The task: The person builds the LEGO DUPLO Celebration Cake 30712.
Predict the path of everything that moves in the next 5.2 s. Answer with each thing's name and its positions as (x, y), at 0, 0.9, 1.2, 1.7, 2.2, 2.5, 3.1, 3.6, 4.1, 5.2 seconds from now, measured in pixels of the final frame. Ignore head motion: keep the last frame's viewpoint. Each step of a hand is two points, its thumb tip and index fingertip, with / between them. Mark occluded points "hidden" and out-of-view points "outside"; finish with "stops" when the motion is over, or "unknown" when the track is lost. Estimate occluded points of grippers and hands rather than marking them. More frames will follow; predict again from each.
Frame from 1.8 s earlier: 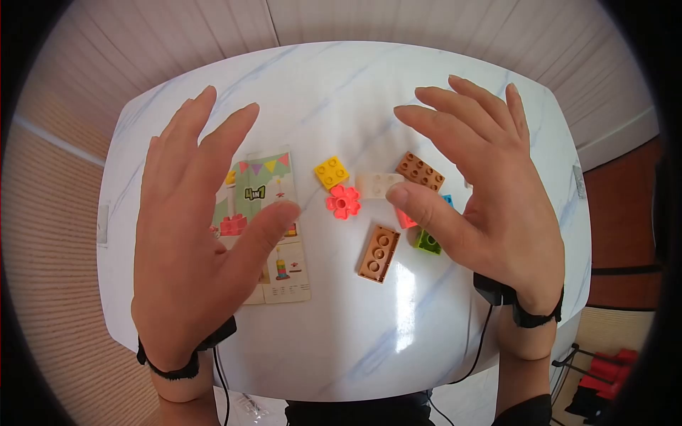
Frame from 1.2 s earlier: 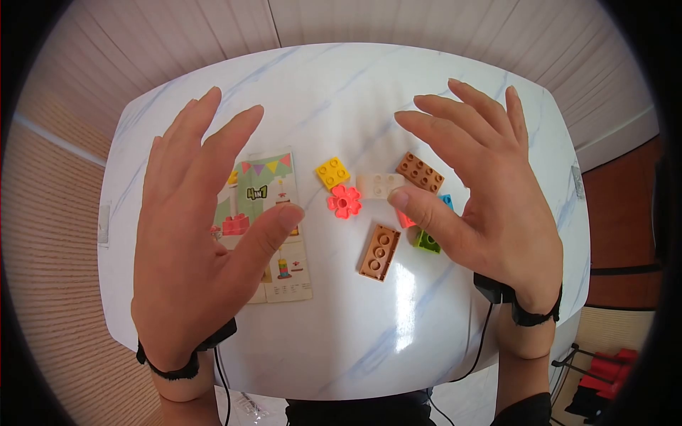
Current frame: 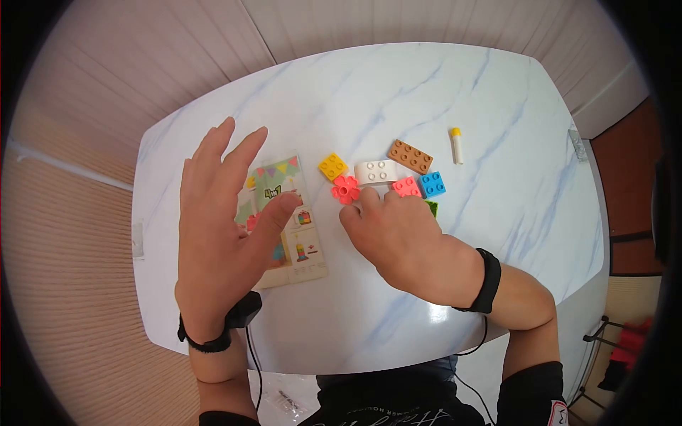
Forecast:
brown 2x4 DUPLO plate: hidden (252, 157) (263, 151) (261, 141) (267, 143) (271, 145) (275, 145) (320, 188) (351, 220) (322, 211)
blue DUPLO brick with number 1: (432, 184) (432, 184) (432, 184) (432, 184) (432, 184) (424, 168) (422, 154) (417, 130) (369, 202) (331, 189)
left hand: (282, 196)/(264, 137) (246, 189)/(251, 137) (248, 178)/(257, 123) (239, 156)/(256, 121) (247, 158)/(265, 123) (248, 157)/(262, 125) (258, 167)/(273, 127) (328, 195)/(317, 155) (362, 223)/(358, 188) (299, 186)/(334, 169)
right hand: (384, 243)/(371, 220) (413, 81)/(378, 89) (437, 106)/(439, 99) (440, 174)/(428, 172) (440, 159)/(437, 159) (429, 159)/(428, 152) (437, 153)/(435, 143) (413, 145)/(418, 117) (380, 219)/(354, 190) (332, 211)/(338, 163)

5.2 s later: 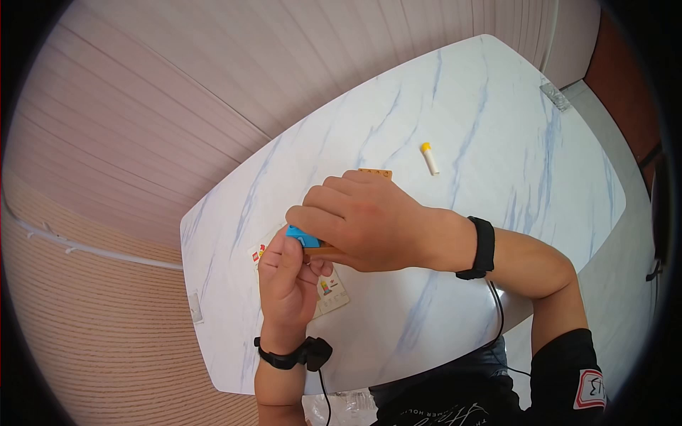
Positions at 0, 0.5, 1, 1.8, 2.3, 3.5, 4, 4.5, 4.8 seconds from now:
brown 2x4 DUPLO plate: (319, 251) (319, 246) (317, 252) (228, 246) (238, 244) (228, 259) (252, 244) (292, 239) (300, 241)
blue DUPLO brick with number 1: (303, 236) (303, 230) (302, 237) (214, 232) (223, 228) (171, 269) (209, 243) (260, 229) (274, 229)
pink DUPLO brick with number 2: (391, 218) (391, 218) (391, 218) (391, 218) hidden (366, 231) (351, 243) (367, 71) (307, 223)
left hand: (287, 239)/(310, 221) (280, 244)/(311, 219) (300, 259)/(316, 222) (205, 247)/(226, 223) (209, 242)/(235, 220) (194, 253)/(220, 232) (223, 236)/(252, 223) (263, 233)/(286, 216) (273, 235)/(296, 215)
right hand: (314, 250)/(302, 219) (307, 242)/(301, 210) (311, 248)/(299, 219) (356, 191)/(362, 179) (368, 214)/(361, 197) (387, 219)/(384, 205) (361, 243)/(358, 224) (384, 82)/(385, 58) (316, 205)/(318, 197)

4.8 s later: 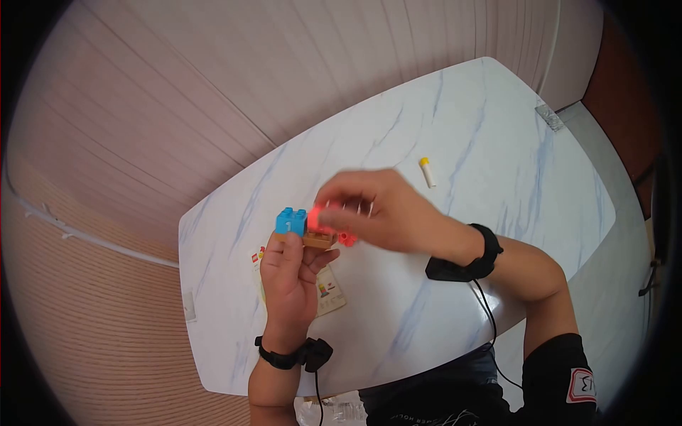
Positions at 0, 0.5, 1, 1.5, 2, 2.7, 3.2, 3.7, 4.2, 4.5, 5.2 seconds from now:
brown 2x4 DUPLO plate: (307, 240) (303, 243) (318, 246) (294, 243) (291, 240) (309, 248) (321, 254) (324, 261) (317, 254) (321, 257) (289, 247)
blue DUPLO brick with number 1: (291, 222) (287, 224) (303, 230) (274, 228) (271, 225) (293, 227) (331, 241) (313, 233) (296, 239) (300, 241) (263, 235)
pink DUPLO brick with number 2: (323, 217) (315, 228) (323, 236) (301, 228) (297, 226) (322, 235) (352, 264) (339, 251) (327, 242) (329, 246) (293, 231)
green DUPLO brick with number 3: (411, 238) (411, 238) (411, 238) (411, 238) (386, 250) (338, 205) (340, 219) (324, 219) (299, 221) (302, 224) (263, 216)
left hand: (283, 232)/(304, 215) (287, 232)/(303, 220) (304, 236)/(320, 224) (279, 232)/(295, 216) (280, 230)/(290, 215) (302, 236)/(311, 222) (326, 249)/(339, 234) (313, 243)/(329, 226) (307, 241)/(314, 225) (306, 244)/(321, 226) (267, 236)/(284, 216)
right hand: (328, 204)/(329, 199) (317, 246)/(313, 217) (321, 249)/(315, 215) (359, 222)/(365, 184) (392, 252)/(389, 234) (345, 196)/(321, 188) (346, 208)/(328, 211) (333, 208)/(327, 203) (321, 254)/(308, 212) (321, 262)/(299, 210) (325, 240)/(304, 192)

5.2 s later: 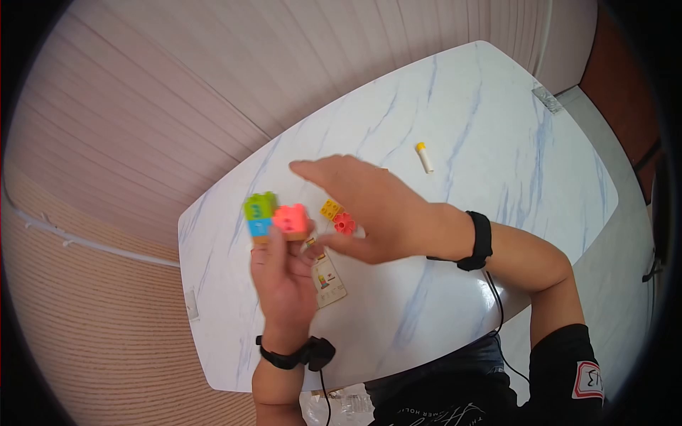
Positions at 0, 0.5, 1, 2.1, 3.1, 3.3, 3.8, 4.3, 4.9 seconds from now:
brown 2x4 DUPLO plate: (287, 237) (241, 234) (229, 240) (269, 232) (265, 239) (265, 239) (265, 238) (274, 238) (278, 237)
blue DUPLO brick with number 1: (260, 227) (216, 228) (202, 233) (246, 221) (240, 226) (240, 226) (239, 226) (249, 226) (251, 227)
pink DUPLO brick with number 2: (290, 220) (244, 218) (231, 222) (275, 216) (271, 222) (271, 222) (270, 222) (278, 222) (282, 224)
green DUPLO brick with number 3: (259, 207) (216, 209) (194, 218) (247, 202) (239, 205) (239, 206) (237, 207) (243, 206) (247, 207)
yellow DUPLO brick with number 4: (331, 209) (331, 209) (331, 209) (298, 184) (276, 193) (280, 191) (276, 196) (276, 193) (279, 202)
left hand: (264, 227)/(281, 206) (220, 228)/(237, 212) (206, 235)/(222, 215) (248, 222)/(267, 204) (241, 229)/(262, 206) (242, 230)/(263, 206) (243, 227)/(264, 202) (256, 228)/(271, 206) (256, 227)/(273, 204)
right hand: (324, 228)/(299, 179) (344, 198)/(340, 184) (340, 224)/(331, 197) (289, 160)/(295, 178) (293, 198)/(269, 178) (295, 196)/(276, 178) (294, 203)/(289, 181) (283, 198)/(285, 181) (286, 244)/(277, 183)

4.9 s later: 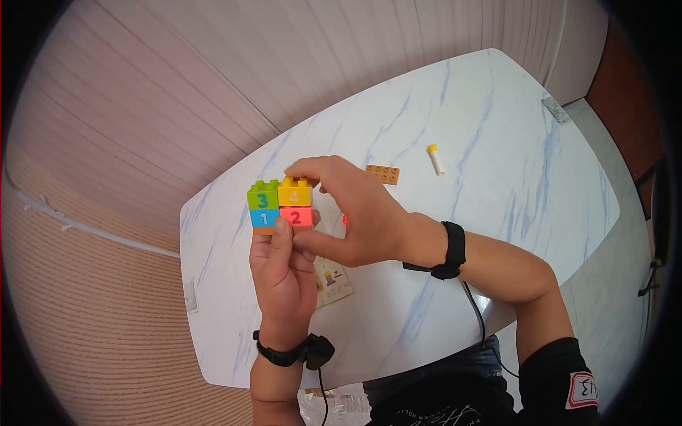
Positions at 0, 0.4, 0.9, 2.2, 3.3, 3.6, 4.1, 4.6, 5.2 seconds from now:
brown 2x4 DUPLO plate: (291, 230) (305, 232) (304, 234) (300, 241) (271, 240) (213, 250) (184, 263) (193, 259) (205, 253)
blue DUPLO brick with number 1: (264, 218) (281, 219) (280, 222) (273, 227) (242, 230) (179, 250) (152, 262) (159, 256) (173, 248)
pink DUPLO brick with number 2: (296, 216) (312, 218) (311, 221) (309, 228) (277, 225) (210, 236) (179, 249) (189, 244) (205, 238)
green DUPLO brick with number 3: (263, 197) (280, 199) (278, 201) (277, 208) (245, 210) (177, 232) (148, 247) (157, 239) (171, 230)
yellow DUPLO brick with number 4: (295, 194) (310, 198) (309, 203) (306, 212) (274, 204) (201, 218) (169, 232) (179, 225) (197, 218)
left hand: (270, 219)/(287, 196) (288, 222)/(305, 197) (284, 223)/(303, 198) (276, 216)/(304, 197) (245, 221)/(271, 203) (181, 244)/(196, 217) (154, 260)/(167, 224) (161, 250)/(175, 223) (174, 243)/(192, 216)
right hand: (301, 237)/(295, 174) (303, 231)/(290, 181) (299, 234)/(290, 187) (303, 259)/(286, 197) (362, 130)/(365, 122) (344, 176)/(347, 166) (343, 193)/(354, 181) (344, 202)/(355, 187) (356, 202)/(348, 187)

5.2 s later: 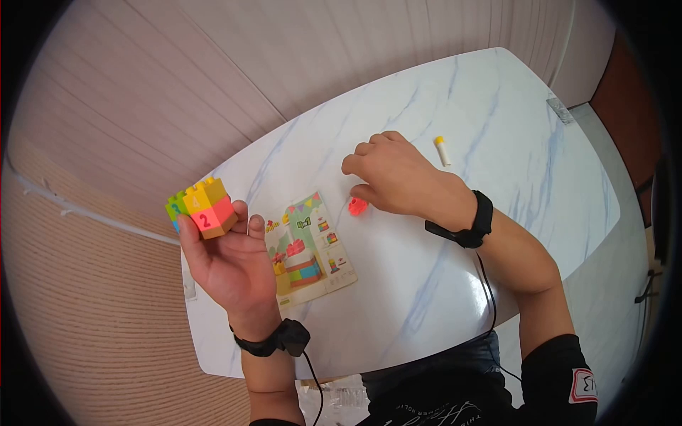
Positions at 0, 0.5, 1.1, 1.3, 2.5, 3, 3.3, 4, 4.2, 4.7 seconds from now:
brown 2x4 DUPLO plate: (210, 232) (209, 234) (210, 233) (221, 231) (294, 227) (312, 230) (341, 238) (326, 233) (323, 232) (321, 231)
blue DUPLO brick with number 1: (177, 226) (176, 228) (177, 226) (187, 223) (267, 208) (288, 210) (318, 217) (301, 213) (297, 213) (295, 212)
pink DUPLO brick with number 2: (211, 216) (210, 218) (213, 217) (223, 214) (304, 215) (325, 220) (356, 228) (338, 223) (335, 221) (333, 220)
green DUPLO brick with number 3: (176, 207) (175, 209) (178, 207) (186, 203) (275, 185) (297, 189) (331, 197) (310, 191) (307, 192) (303, 192)
yellow DUPLO brick with number 4: (204, 195) (202, 197) (205, 196) (216, 192) (306, 190) (329, 196) (361, 206) (342, 199) (339, 200) (336, 201)
brown 2x4 DUPLO plate: (389, 163) (389, 163) (389, 163) (375, 165) (331, 176) (335, 163) (328, 180) (323, 164) (324, 174) (322, 179)
left hand: (178, 221)/(199, 193) (177, 224)/(199, 194) (179, 221)/(201, 194) (187, 216)/(210, 189) (267, 199)/(296, 181) (287, 203)/(314, 186) (324, 208)/(342, 192) (307, 203)/(325, 189) (301, 202)/(323, 185) (296, 203)/(321, 184)
right hand: (364, 188)/(356, 173) (381, 176)/(369, 163) (418, 148)/(418, 128) (395, 171)/(390, 155) (343, 173)/(318, 155) (344, 154)/(325, 146) (338, 172)/(318, 165) (342, 157)/(326, 149) (341, 166)/(321, 157) (341, 171)/(321, 163)

